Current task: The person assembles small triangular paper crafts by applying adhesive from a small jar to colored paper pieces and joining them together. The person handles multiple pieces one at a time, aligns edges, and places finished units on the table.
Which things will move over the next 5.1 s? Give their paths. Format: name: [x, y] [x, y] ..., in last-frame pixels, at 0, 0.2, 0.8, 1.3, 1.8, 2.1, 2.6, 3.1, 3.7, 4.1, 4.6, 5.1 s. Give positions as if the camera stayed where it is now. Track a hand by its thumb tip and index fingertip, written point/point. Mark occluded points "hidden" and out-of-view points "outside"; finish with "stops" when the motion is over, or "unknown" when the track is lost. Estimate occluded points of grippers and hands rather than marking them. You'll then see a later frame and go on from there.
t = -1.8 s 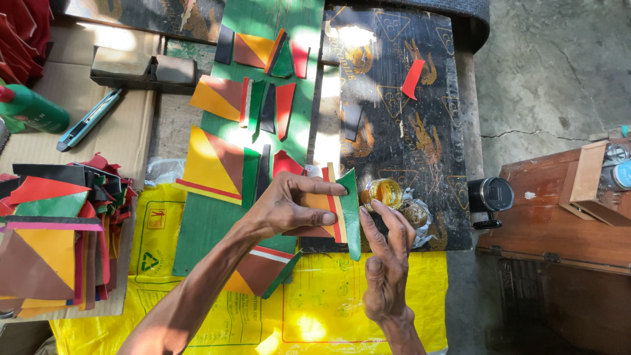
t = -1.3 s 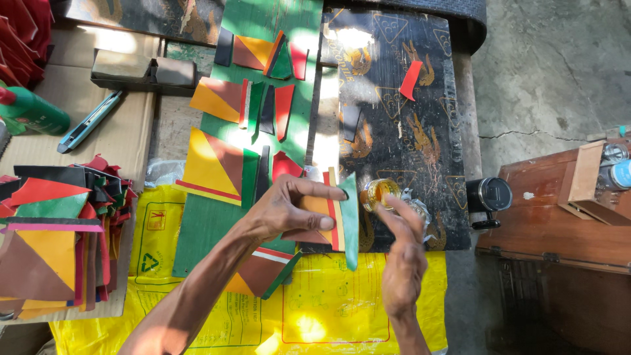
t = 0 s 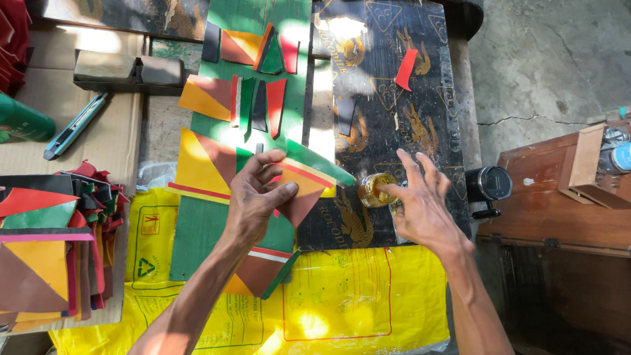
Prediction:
brown and orange patchwork piece with green edge: [305, 183] [302, 181] [300, 183] [303, 179] [317, 178] [325, 184] [342, 207] [338, 221] [326, 229] [327, 228] stops
left hand: [295, 187]/[284, 153] [292, 186]/[263, 145] [297, 191]/[292, 179] [306, 194]/[291, 187] [323, 197]/[322, 187] [327, 201]/[330, 192] [308, 201]/[287, 135] [343, 207]/[353, 202] [335, 210]/[337, 206] [334, 211]/[336, 195] [337, 211]/[340, 197] [336, 205]/[338, 191]
right hand: [401, 215]/[380, 190] [399, 210]/[376, 189] [390, 213]/[383, 200] [388, 208]/[383, 201] [353, 231]/[377, 190] [368, 214]/[399, 180] [378, 218]/[416, 159] [359, 212]/[391, 173] [369, 236]/[370, 190] [366, 237]/[353, 189] [374, 235]/[353, 194] [373, 237]/[355, 193]

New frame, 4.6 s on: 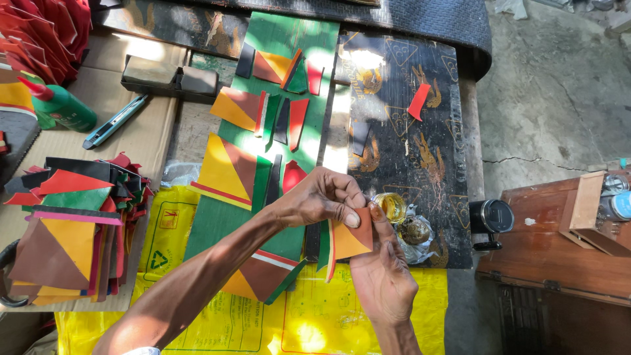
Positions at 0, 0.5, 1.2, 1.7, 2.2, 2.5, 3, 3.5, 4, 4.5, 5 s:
brown and orange patchwork piece with green edge: [345, 238] [346, 233] [347, 230] [346, 224] [345, 222] [348, 229] [346, 216] [368, 178] [401, 184] [456, 134] [404, 146]
left hand: [356, 222]/[359, 209] [356, 216]/[358, 204] [355, 214]/[357, 201] [353, 206]/[353, 194] [352, 204]/[353, 194] [357, 215]/[356, 202] [354, 198]/[353, 186] [341, 160]/[344, 154] [360, 174]/[353, 168] [328, 186]/[325, 168] [322, 183]/[320, 170]
right hand: [391, 246]/[372, 207] [390, 248]/[374, 207] [379, 254]/[374, 210] [371, 256]/[375, 221] [370, 255]/[376, 221] [376, 248]/[376, 211] [369, 247]/[379, 218] [431, 238]/[475, 204] [403, 209]/[428, 179] [468, 150]/[497, 117] [413, 154]/[437, 135]

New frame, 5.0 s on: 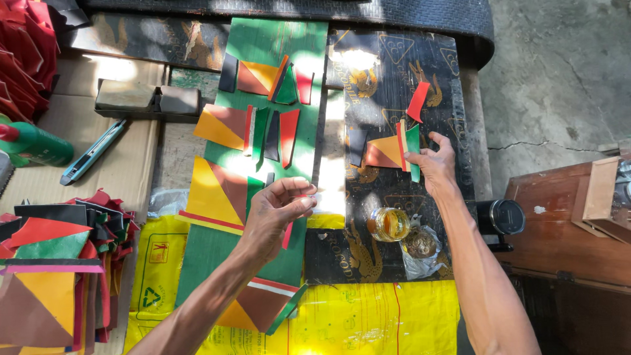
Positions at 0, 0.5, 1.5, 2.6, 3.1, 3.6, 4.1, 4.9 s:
small red strip: [417, 101] [417, 101] [420, 99] [348, 257] [345, 275] [348, 308] [334, 313] [314, 315]
left hand: [309, 202]/[307, 186] [310, 201]/[308, 187] [295, 204]/[293, 192] [337, 248]/[352, 236] [338, 272]/[344, 236] [348, 287]/[354, 240] [347, 288]/[353, 242] [339, 283]/[346, 232]
right hand: [406, 155]/[430, 132] [403, 154]/[430, 137] [425, 116]/[449, 98] [427, 237]/[407, 223] [419, 235]/[399, 227] [369, 271]/[370, 232] [371, 280]/[368, 242] [361, 308]/[354, 267]

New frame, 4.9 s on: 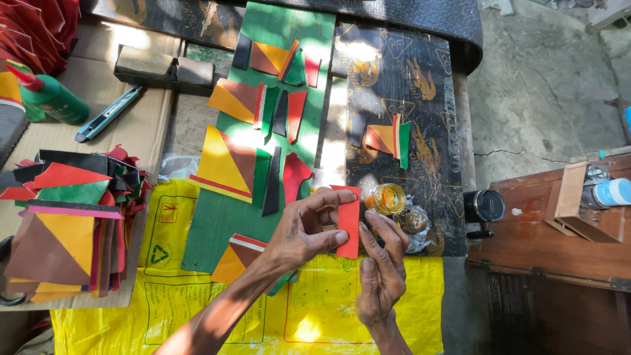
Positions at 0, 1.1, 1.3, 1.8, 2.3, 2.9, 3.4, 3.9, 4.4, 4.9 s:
small red strip: [347, 222] [337, 221] [335, 218] [331, 215] [330, 210] [339, 230] [347, 225] [339, 182] [407, 193] [441, 157]
left hand: [347, 239]/[353, 198] [338, 241]/[343, 193] [337, 239]/[342, 190] [337, 236]/[339, 186] [335, 232]/[335, 182] [336, 251]/[344, 204] [345, 247]/[353, 202] [347, 198]/[329, 163] [405, 229]/[391, 182] [359, 221]/[357, 201]
right hand: [367, 259]/[361, 225] [385, 262]/[374, 225] [372, 269]/[359, 224] [371, 271]/[358, 231] [366, 276]/[353, 229] [373, 265]/[365, 211] [371, 255]/[365, 209] [420, 259]/[407, 230] [409, 217]/[425, 195] [447, 153]/[457, 114]

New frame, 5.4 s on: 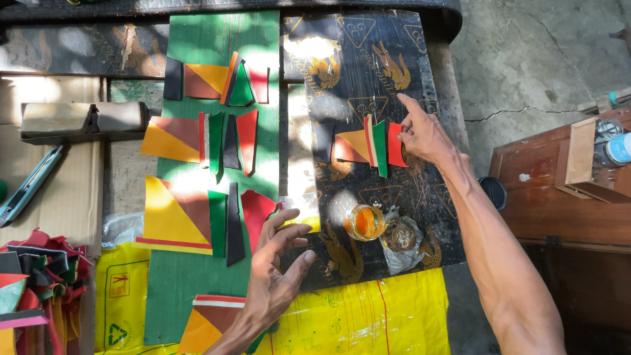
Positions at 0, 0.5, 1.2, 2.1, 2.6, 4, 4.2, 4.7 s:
small red strip: [396, 144] [382, 149] stops
small glass glue jar: [365, 222] [365, 222] [374, 221] [348, 277] [334, 295] outside [299, 354] [255, 335]
glue-crusted jar lid with plastic wrap: [400, 237] [400, 237] [417, 238] [390, 266] [368, 294] outside outside [275, 316]
left hand: [312, 255]/[308, 228] [310, 247]/[302, 217] [381, 242]/[374, 199] [349, 302]/[351, 245] [345, 323]/[336, 272] outside/[335, 353] outside [292, 350]/[272, 301]
right hand: [402, 137]/[401, 94] [498, 85]/[564, 49] [409, 239]/[437, 209] [394, 266]/[401, 221] [359, 294]/[391, 224] outside outside/[276, 305] [282, 331]/[293, 268]

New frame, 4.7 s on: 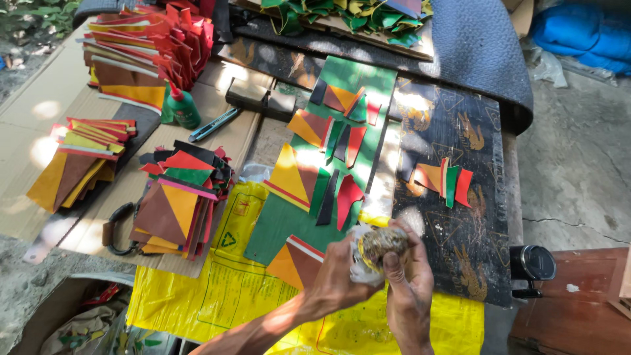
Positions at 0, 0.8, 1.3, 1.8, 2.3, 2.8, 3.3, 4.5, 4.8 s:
small glass glue jar: [364, 258] [389, 262] [369, 272] [341, 228] [357, 253] [354, 240] [358, 245] [364, 239] [361, 236]
glue-crusted jar lid with plastic wrap: [385, 247] [419, 250] [394, 254] [359, 212] [370, 229] [370, 219] [371, 221] [377, 219] [376, 216]
left hand: [391, 276]/[383, 239] [390, 290]/[385, 243] [383, 296]/[388, 265] [356, 238]/[337, 198] [372, 285]/[376, 255] [375, 259]/[368, 220] [388, 263]/[384, 231] [376, 251]/[357, 217] [380, 255]/[367, 223]
right hand: [387, 260]/[399, 226] [437, 264]/[412, 229] [409, 274]/[397, 237] [365, 247]/[372, 211] [376, 254]/[375, 208] [382, 248]/[379, 241] [379, 251]/[384, 233] [398, 220]/[400, 216] [390, 239]/[388, 228]

